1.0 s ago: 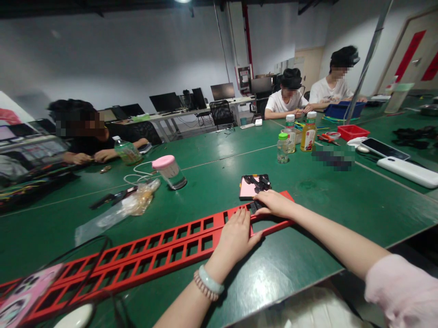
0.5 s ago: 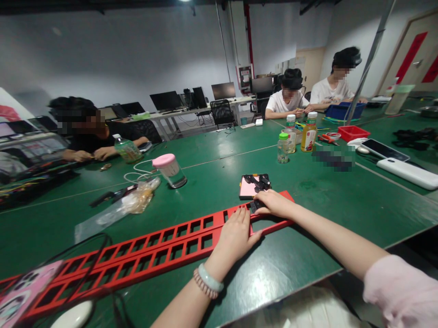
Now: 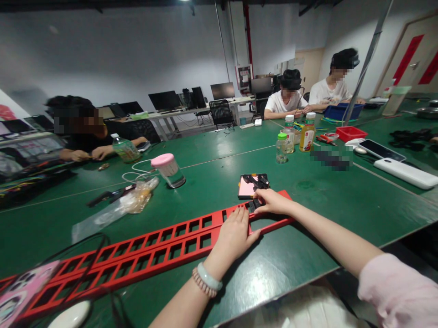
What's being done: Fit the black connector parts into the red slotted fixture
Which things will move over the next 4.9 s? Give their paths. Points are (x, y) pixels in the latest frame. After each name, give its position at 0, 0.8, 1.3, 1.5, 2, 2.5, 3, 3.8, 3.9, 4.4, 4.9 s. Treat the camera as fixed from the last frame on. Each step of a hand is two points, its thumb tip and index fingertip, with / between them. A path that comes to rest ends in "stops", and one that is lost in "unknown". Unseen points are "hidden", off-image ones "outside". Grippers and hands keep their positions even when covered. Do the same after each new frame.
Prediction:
right hand: (254, 215)/(255, 201) (253, 213)/(253, 201) (254, 212)/(252, 201) (253, 212)/(253, 201) (253, 213)/(254, 206) (250, 218)/(256, 207) (249, 216)/(254, 206) (253, 205)/(251, 199) (254, 201)/(252, 195) (256, 197)/(255, 195) (259, 195)/(256, 194)

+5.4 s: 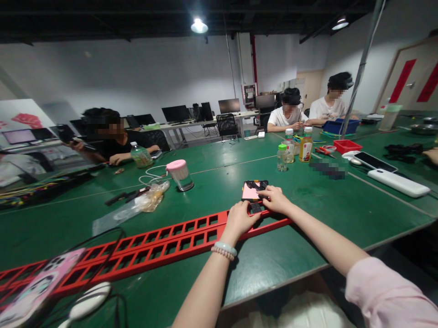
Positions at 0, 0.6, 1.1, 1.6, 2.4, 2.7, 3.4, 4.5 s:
right hand: (264, 200)/(257, 194) (261, 206)/(258, 197) (259, 210)/(257, 201) (259, 211)/(257, 202) (259, 211)/(257, 203) (259, 211)/(257, 203) (259, 211)/(258, 204) (258, 212)/(258, 208)

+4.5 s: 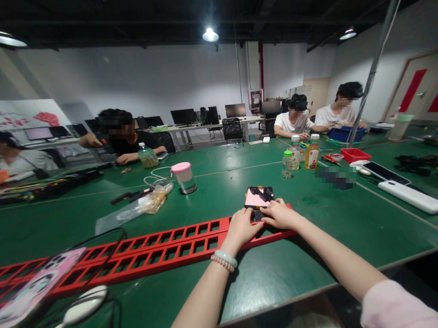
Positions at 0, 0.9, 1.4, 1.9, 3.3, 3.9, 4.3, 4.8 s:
black connector part: hidden hidden hidden hidden (264, 198) (266, 197) (268, 199) (268, 210)
left hand: (263, 222)/(256, 215) outside unknown

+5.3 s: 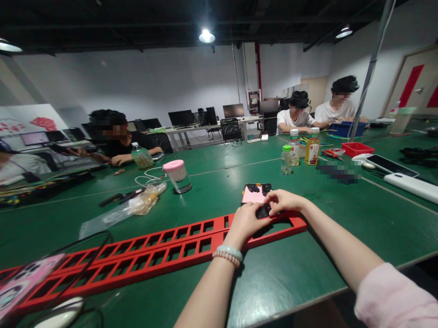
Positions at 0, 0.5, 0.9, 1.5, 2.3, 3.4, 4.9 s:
right hand: (273, 216)/(266, 206) (271, 219)/(265, 207) (272, 218)/(265, 209) (271, 216)/(263, 208) (260, 214)/(257, 208) (264, 201)/(262, 199) (270, 197)/(269, 194)

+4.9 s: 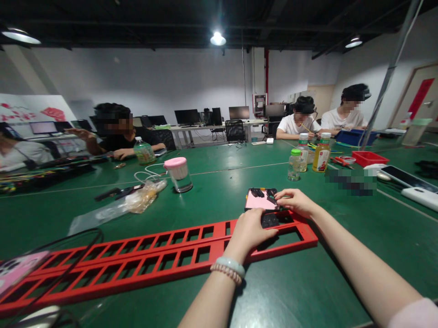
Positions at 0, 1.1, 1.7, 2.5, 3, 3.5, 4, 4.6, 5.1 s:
black connector part: (274, 200) (278, 216) (278, 216) (277, 218) (276, 218) (275, 221) (272, 222) hidden hidden
right hand: (278, 204)/(277, 200) (283, 226)/(277, 211) (282, 227)/(277, 212) (280, 229)/(277, 216) (280, 228)/(276, 217) (280, 227)/(276, 222) (277, 221)/(279, 224) (256, 196)/(261, 192) (250, 204)/(251, 208)

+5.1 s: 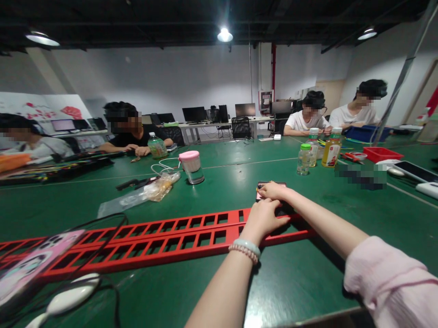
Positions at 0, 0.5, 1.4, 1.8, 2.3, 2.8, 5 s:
black connector part: hidden (270, 188) (274, 194) (274, 204) (276, 214) (277, 222) (280, 220)
left hand: (289, 219)/(284, 207) (275, 206)/(279, 204) (273, 210)/(278, 209) (271, 212)/(274, 210) (272, 212)/(273, 211) (273, 219)/(273, 218) unknown
right hand: (260, 194)/(261, 198) (274, 196)/(267, 194) (281, 191)/(280, 181) (277, 206)/(275, 196) (278, 231)/(276, 216) (279, 237)/(278, 222) (277, 235)/(278, 218)

